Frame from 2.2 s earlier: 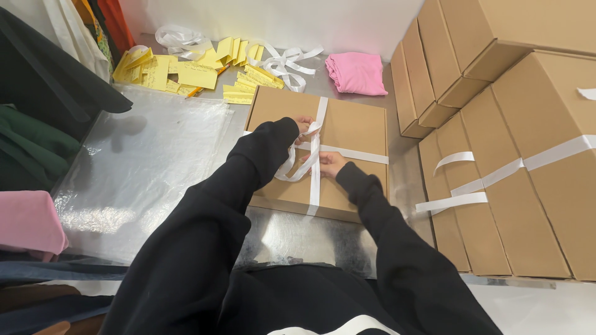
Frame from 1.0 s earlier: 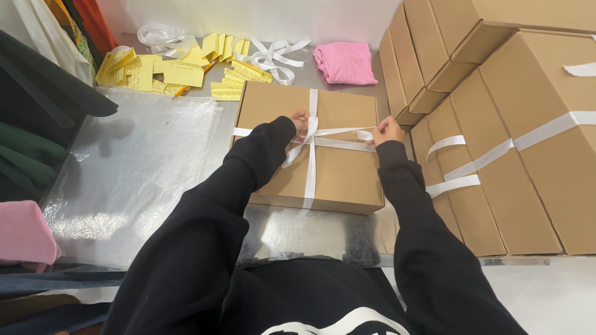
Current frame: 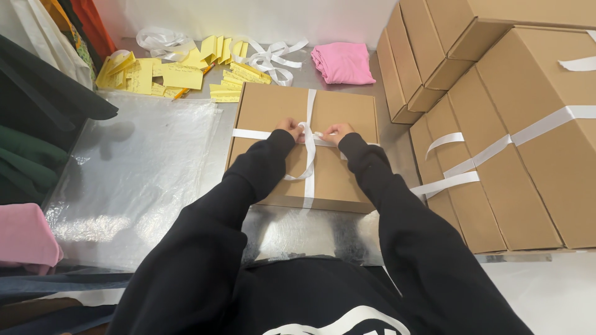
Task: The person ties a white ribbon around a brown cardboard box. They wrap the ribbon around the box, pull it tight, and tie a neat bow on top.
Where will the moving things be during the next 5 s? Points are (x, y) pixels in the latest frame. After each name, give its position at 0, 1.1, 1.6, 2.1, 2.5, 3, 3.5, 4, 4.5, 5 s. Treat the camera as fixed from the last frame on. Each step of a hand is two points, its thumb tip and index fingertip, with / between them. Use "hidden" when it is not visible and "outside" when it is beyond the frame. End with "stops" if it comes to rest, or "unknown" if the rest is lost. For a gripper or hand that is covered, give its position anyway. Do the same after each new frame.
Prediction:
left hand: (301, 127)/(299, 126) (280, 134)/(272, 131) (219, 126)/(204, 124) (296, 136)/(295, 134) (299, 140)/(295, 136) (303, 155)/(301, 158) (291, 160)/(289, 155) (294, 154)/(289, 153) (292, 165)/(295, 153) (299, 148)/(298, 148)
right hand: (321, 136)/(323, 133) (323, 150)/(309, 149) (324, 147)/(308, 147) (322, 145)/(309, 147) (323, 145)/(312, 136) (316, 151)/(309, 149) stops

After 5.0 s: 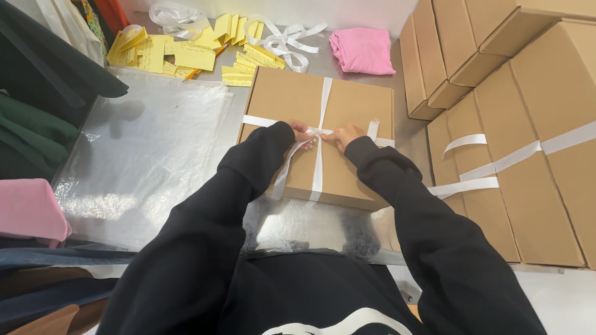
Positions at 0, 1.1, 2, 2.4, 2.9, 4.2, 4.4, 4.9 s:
left hand: (314, 136)/(313, 136) (304, 142)/(293, 129) (316, 159)/(308, 152) (313, 153)/(308, 136) (313, 142)/(312, 135) (322, 125)/(318, 116) (321, 111)/(318, 113) (317, 120)/(311, 117)

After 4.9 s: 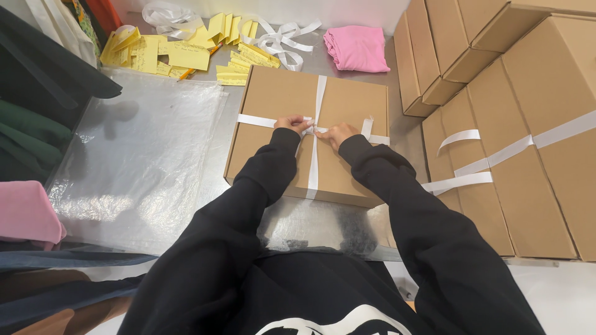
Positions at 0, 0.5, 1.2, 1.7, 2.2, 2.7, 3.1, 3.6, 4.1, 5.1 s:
left hand: (312, 121)/(306, 119) (320, 121)/(319, 112) (318, 115)/(317, 113) (319, 114)/(316, 117) (321, 119)/(323, 119) (322, 117)/(323, 118) (322, 118)/(323, 120) (317, 116)/(317, 117) (318, 118)/(319, 119) (325, 124)/(315, 106)
right hand: (330, 137)/(314, 137) (331, 139)/(315, 139) (331, 139)/(315, 138) (334, 134)/(325, 130) (370, 166)/(373, 171) (326, 146)/(340, 141) (336, 146)/(335, 149) (331, 113)/(328, 114) (328, 118)/(331, 112) (324, 119)/(320, 115)

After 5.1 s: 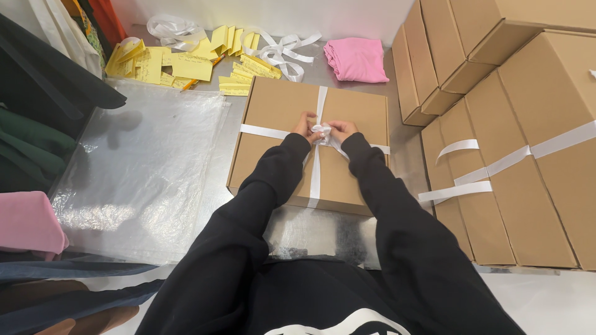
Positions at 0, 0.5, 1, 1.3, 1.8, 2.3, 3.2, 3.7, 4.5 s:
left hand: (324, 133)/(315, 115) (323, 133)/(317, 124) (325, 134)/(321, 132) (325, 133)/(322, 126) (315, 120)/(316, 121) (317, 123)/(313, 126) (319, 132)/(321, 132) stops
right hand: (324, 128)/(320, 124) (320, 128)/(322, 120) (323, 123)/(325, 118) (327, 123)/(327, 120) (326, 122)/(326, 120) (330, 123)/(332, 121) (325, 127)/(325, 123) (323, 135)/(320, 136) (319, 148)/(321, 148)

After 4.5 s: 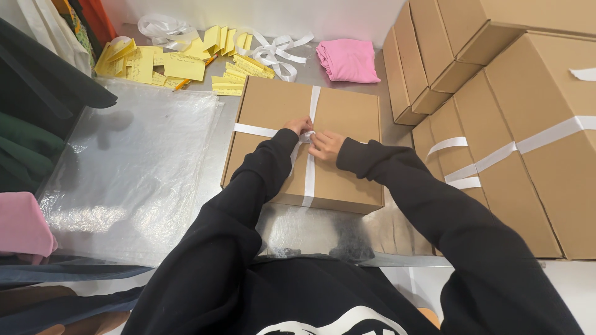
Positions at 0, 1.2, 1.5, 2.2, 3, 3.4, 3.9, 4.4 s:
left hand: (312, 128)/(314, 129) (307, 126)/(311, 119) (296, 128)/(294, 125) (287, 125)/(285, 118) (289, 132)/(288, 135) (282, 132)/(282, 131) (294, 140)/(296, 132) (299, 132)/(291, 136)
right hand: (312, 146)/(314, 146) (319, 137)/(323, 139) (326, 129)/(330, 134) (336, 122)/(333, 118) (332, 131)/(334, 132) (333, 136)/(334, 133) (330, 145)/(330, 135) (324, 150)/(330, 145)

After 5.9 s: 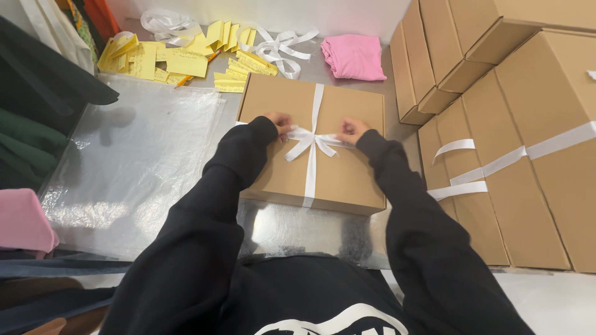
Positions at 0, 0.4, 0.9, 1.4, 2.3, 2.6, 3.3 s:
white ribbon: (313, 138) (316, 135) (317, 140) (316, 138) (313, 152) (301, 162) (301, 162)
brown cardboard box: (311, 139) (311, 139) (315, 141) (313, 140) (313, 156) (307, 163) (307, 163)
clear plastic bag: (133, 166) (133, 166) (133, 166) (133, 166) (133, 166) (133, 166) (165, 204)
left hand: (294, 129)/(292, 130) (265, 119)/(261, 113) (250, 126)/(242, 133) (246, 129)/(237, 125) (233, 145)/(220, 131) (208, 162)/(207, 153) (134, 128)/(131, 140)
right hand: (334, 137)/(341, 131) (375, 137)/(379, 132) (380, 145)/(387, 150) (387, 145)/(389, 139) (370, 164)/(389, 146) (294, 167)/(291, 156) (176, 127)/(183, 132)

